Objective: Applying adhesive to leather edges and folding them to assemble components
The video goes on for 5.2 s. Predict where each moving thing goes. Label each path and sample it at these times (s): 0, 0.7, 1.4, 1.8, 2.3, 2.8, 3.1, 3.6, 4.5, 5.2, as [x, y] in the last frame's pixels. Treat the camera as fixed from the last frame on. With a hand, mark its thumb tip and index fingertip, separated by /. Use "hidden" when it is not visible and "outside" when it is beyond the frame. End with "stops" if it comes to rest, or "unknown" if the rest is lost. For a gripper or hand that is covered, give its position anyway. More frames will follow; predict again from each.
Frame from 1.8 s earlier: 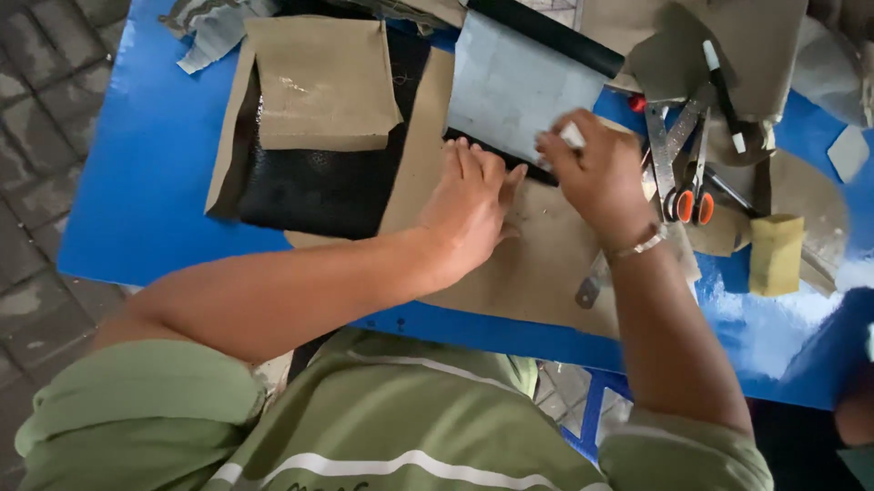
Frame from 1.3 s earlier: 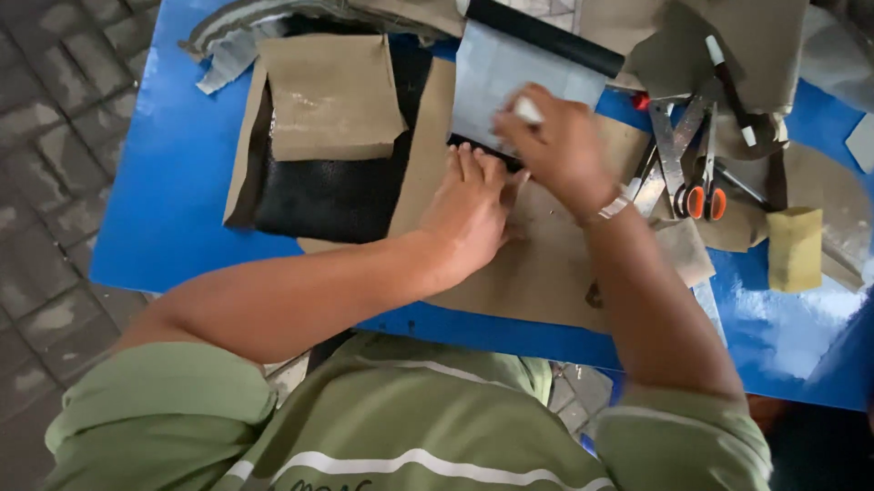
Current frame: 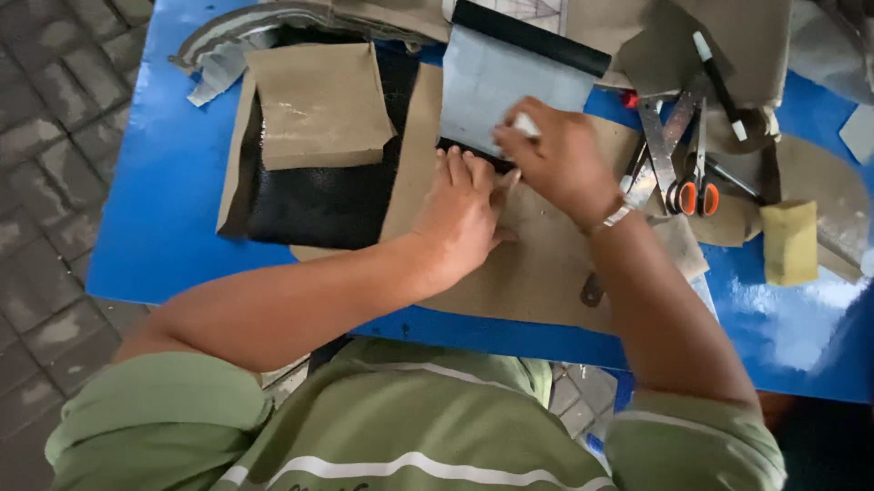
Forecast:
small white glue tube: [522, 130] [467, 113] hidden hidden hidden [563, 139] [579, 93] [510, 92] [570, 118] [544, 167]
left hand: [503, 241]/[490, 174] [505, 233]/[481, 172] [487, 177]/[494, 171] [489, 159]/[499, 159] [493, 147]/[488, 148] [511, 167]/[504, 152] [506, 180]/[515, 141] [513, 198]/[507, 155] [502, 198]/[517, 145] [475, 146]/[497, 148]
right hand: [497, 135]/[505, 128] [454, 117]/[460, 114] [536, 173]/[538, 163] [554, 162]/[545, 159] [542, 174]/[547, 163] [552, 147]/[558, 134] [574, 70]/[549, 89] [491, 84]/[496, 99] [548, 108]/[550, 117] [547, 166]/[551, 162]

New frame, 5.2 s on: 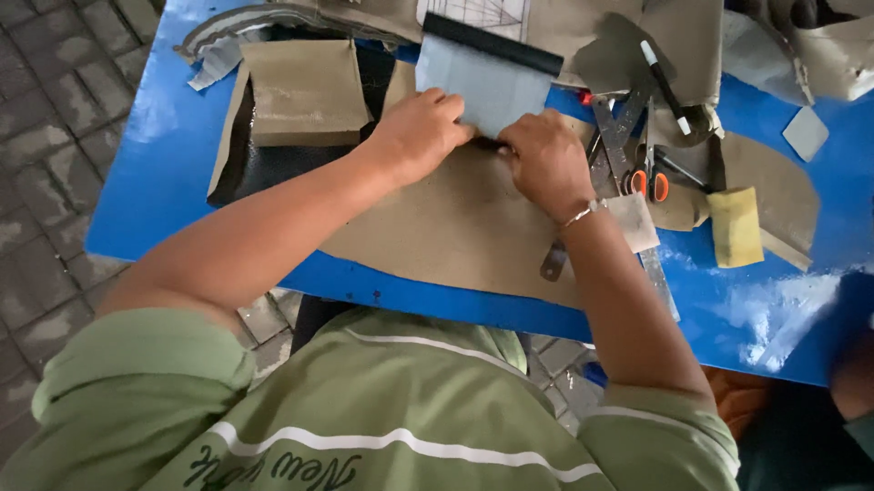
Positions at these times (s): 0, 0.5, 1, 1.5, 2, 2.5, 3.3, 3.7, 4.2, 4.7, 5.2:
black leather piece with gray backing: [485, 82] [481, 93] [472, 92] [467, 91] [475, 94] [480, 95] [469, 94] [484, 99] [480, 96] [479, 104] [480, 108]
small white glue tube: [504, 150] [508, 136] [495, 70] [485, 84] [449, 80] [512, 100] [487, 104] [536, 111] [543, 127] [509, 160] [515, 151]
left hand: [442, 131]/[462, 133] [442, 127]/[449, 129] [447, 146]/[459, 140] [467, 180]/[481, 135] [471, 171]/[465, 149] [475, 180]/[485, 131] [471, 169]/[475, 136] [454, 155]/[481, 130] [459, 127]/[461, 128] [454, 143]/[450, 139] [452, 139]/[448, 142]
right hand: [507, 149]/[510, 146] [514, 131]/[509, 133] [479, 59]/[476, 72] [463, 80]/[469, 96] [431, 74]/[437, 87] [491, 93]/[502, 105] [475, 96]/[484, 107] [518, 100]/[521, 112] [529, 120]/[529, 116] [508, 160]/[509, 144] [508, 153]/[509, 141]

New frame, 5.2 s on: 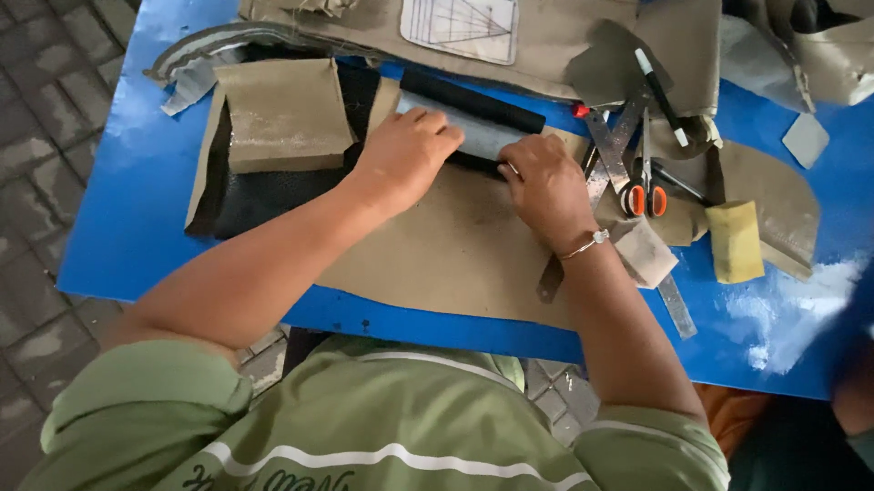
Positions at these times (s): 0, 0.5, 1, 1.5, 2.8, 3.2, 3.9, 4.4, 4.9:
black leather piece with gray backing: [470, 124] [464, 126] [447, 120] [450, 122] [465, 123] [468, 119] [465, 130] [462, 128] [453, 129]
small white glue tube: [508, 168] [540, 145] [446, 93] [456, 106] [541, 123] hidden hidden [535, 118] [435, 94]
left hand: [442, 156]/[438, 160] [467, 173]/[456, 169] [470, 195]/[460, 159] [459, 199]/[469, 157] [461, 196]/[468, 153] [425, 150]/[456, 132] [452, 173]/[459, 152] [464, 191]/[465, 155] [465, 200]/[459, 179]
right hand: [501, 170]/[502, 158] [523, 142]/[522, 127] [417, 86]/[432, 100] [433, 96]/[442, 112] [520, 116]/[527, 132] [495, 174]/[497, 152] [502, 166]/[503, 154] [514, 110]/[506, 111] [413, 88]/[419, 102]

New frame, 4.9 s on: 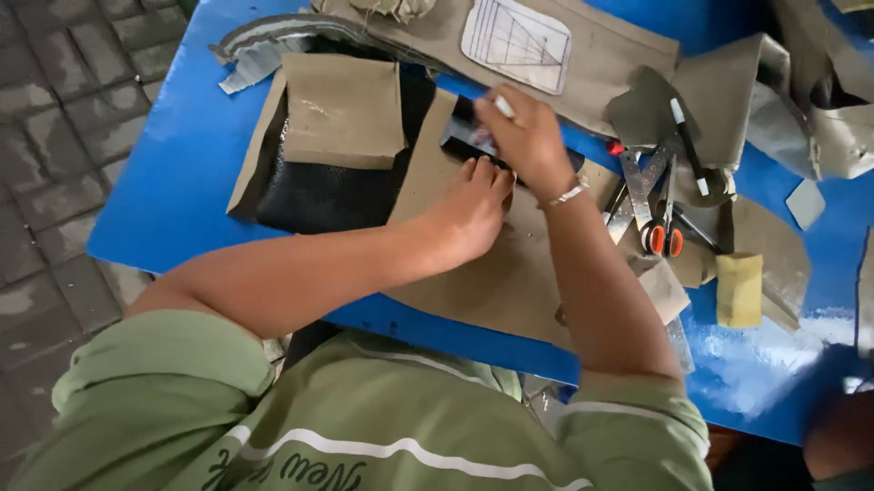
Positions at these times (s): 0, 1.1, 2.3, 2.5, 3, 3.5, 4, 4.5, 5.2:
black leather piece with gray backing: [498, 146] [507, 148] [516, 147] [514, 151] [518, 151] [521, 160] [502, 163] stops
small white glue tube: [498, 112] [475, 114] [535, 196] [539, 192] [551, 183] [562, 173] [544, 166] [468, 130] [468, 127]
left hand: [499, 215]/[496, 194] [488, 210]/[507, 184] [467, 174]/[498, 174] [469, 169]/[503, 164] [482, 167]/[501, 164] [491, 171]/[491, 176] [495, 233]/[519, 190] [489, 232]/[500, 187] [487, 234]/[494, 194]
right hand: [479, 103]/[479, 117] [459, 107]/[463, 120] [531, 201]/[537, 182] [539, 191]/[539, 181] [543, 177]/[544, 173] [551, 170]/[544, 165] [547, 153]/[538, 155] [463, 111]/[456, 124] [461, 116]/[457, 115]

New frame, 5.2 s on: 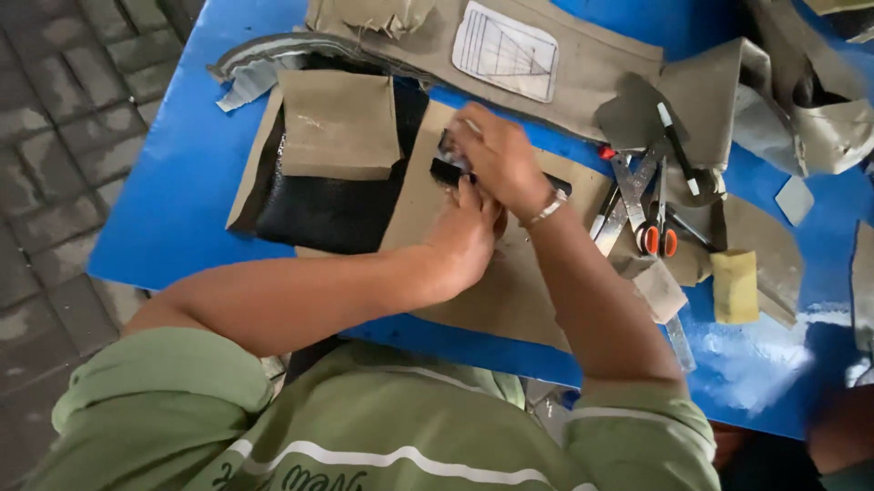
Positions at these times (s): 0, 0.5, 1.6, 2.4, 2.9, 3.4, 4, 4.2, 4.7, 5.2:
black leather piece with gray backing: [500, 173] [500, 174] [499, 156] [511, 158] [516, 151] [517, 178] [512, 169] [508, 171] [502, 165] [500, 165]
small white glue tube: [464, 136] [569, 179] [520, 142] [572, 166] hidden hidden [567, 160] [555, 159] [527, 159] [532, 142]
left hand: [486, 241]/[491, 201] [496, 248]/[515, 191] [494, 231]/[509, 181] [480, 192]/[508, 160] [474, 181]/[511, 156] [479, 177]/[506, 161] [491, 192]/[510, 178] [489, 193]/[509, 179] [488, 204]/[500, 189] [493, 204]/[496, 186]
right hand: [456, 126]/[452, 125] [555, 167]/[546, 175] [513, 132]/[505, 137] [570, 160]/[557, 168] [535, 192]/[548, 180] [538, 201]/[544, 191] [566, 165]/[561, 160] [586, 163]/[566, 165] [531, 140]/[517, 144] [521, 136]/[519, 133]

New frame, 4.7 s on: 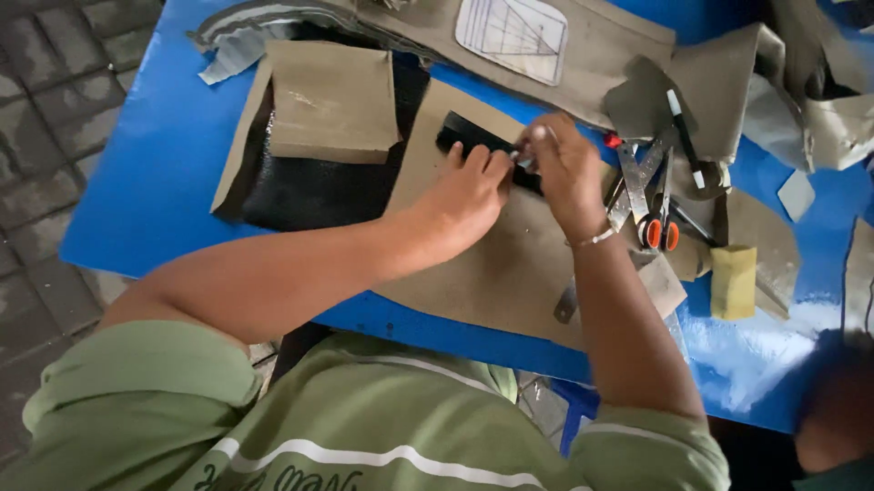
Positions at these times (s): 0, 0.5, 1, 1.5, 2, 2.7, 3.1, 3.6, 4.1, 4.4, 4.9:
black leather piece with gray backing: [503, 153] [500, 152] [520, 156] [515, 162] [517, 173] [513, 170] [495, 160] [494, 161] [514, 169] [508, 165] [522, 159]
small white glue tube: [530, 147] [536, 129] hidden hidden hidden [600, 163] [528, 145] [536, 144] [561, 161] hidden hidden
left hand: [487, 193]/[500, 178] [492, 193]/[496, 174] [476, 168]/[506, 158] [491, 158]/[493, 147] [467, 160]/[487, 157] [479, 151]/[482, 143] [473, 162]/[470, 132] [473, 160]/[473, 127] [485, 141]/[469, 143] [468, 152]/[471, 141] [493, 143]/[489, 136]
right hand: [535, 127]/[520, 131] [525, 123]/[522, 119] [561, 161]/[559, 157] [547, 184]/[543, 169] [555, 200]/[550, 175] [587, 161]/[579, 147] [522, 143]/[513, 144] [526, 140]/[520, 144] [561, 168]/[559, 168] [547, 168]/[542, 168] [547, 183]/[549, 162]

